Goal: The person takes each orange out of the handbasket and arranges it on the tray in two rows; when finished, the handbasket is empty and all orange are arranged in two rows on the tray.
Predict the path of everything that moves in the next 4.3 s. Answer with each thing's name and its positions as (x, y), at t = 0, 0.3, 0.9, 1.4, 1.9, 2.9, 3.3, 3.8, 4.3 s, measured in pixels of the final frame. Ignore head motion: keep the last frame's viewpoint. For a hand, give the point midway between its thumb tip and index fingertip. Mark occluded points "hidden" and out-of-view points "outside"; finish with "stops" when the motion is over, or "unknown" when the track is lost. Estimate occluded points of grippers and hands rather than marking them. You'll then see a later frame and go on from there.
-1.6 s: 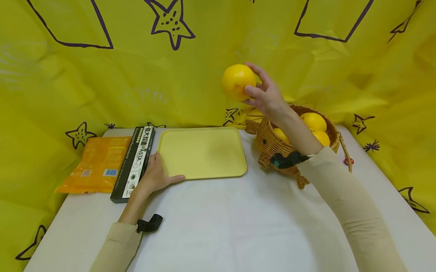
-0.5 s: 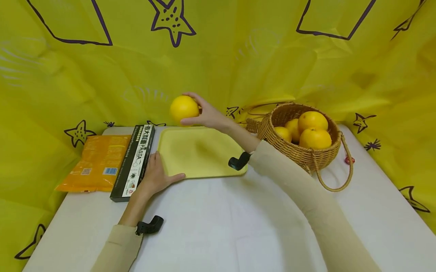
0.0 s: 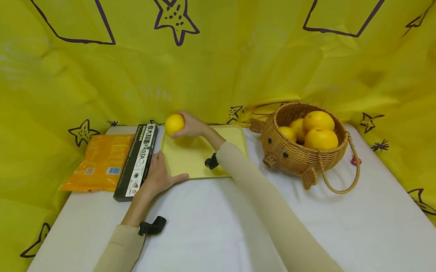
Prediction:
right hand: (177, 124) (173, 127) (170, 127) (171, 127) (173, 125) (275, 137) (298, 105) (314, 103) (313, 108)

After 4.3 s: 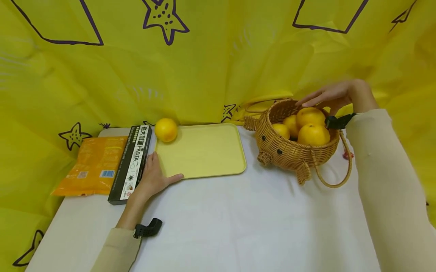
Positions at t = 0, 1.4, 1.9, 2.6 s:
orange: (311, 119) (301, 112) (299, 90) (264, 76)
right hand: (306, 105) (297, 102) (297, 80) (266, 72)

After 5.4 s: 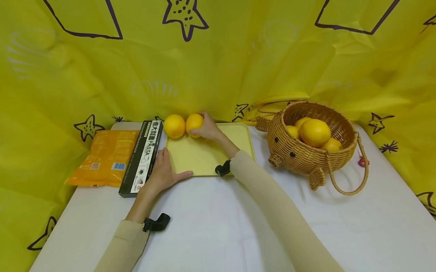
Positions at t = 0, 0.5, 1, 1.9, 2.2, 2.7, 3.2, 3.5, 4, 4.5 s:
orange: (315, 132) (315, 132) (315, 132) (315, 132) (315, 132) (315, 132) (315, 133) (312, 132) (310, 122) (309, 79)
right hand: (197, 122) (199, 123) (224, 141) (316, 115) (318, 111) (312, 118) (311, 124) (310, 124) (313, 110) (322, 71)

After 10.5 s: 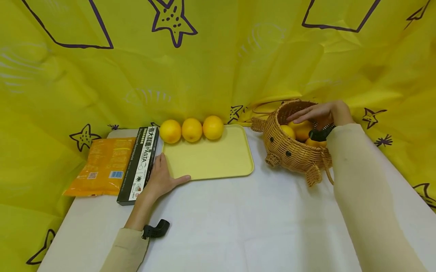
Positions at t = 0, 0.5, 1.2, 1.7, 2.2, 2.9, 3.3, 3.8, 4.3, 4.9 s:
orange: (300, 128) (299, 129) (299, 129) (299, 129) (299, 130) (299, 130) (300, 129) (304, 115) (300, 92) (280, 89)
right hand: (297, 122) (297, 124) (298, 124) (298, 124) (298, 124) (297, 125) (297, 124) (305, 107) (309, 82) (293, 77)

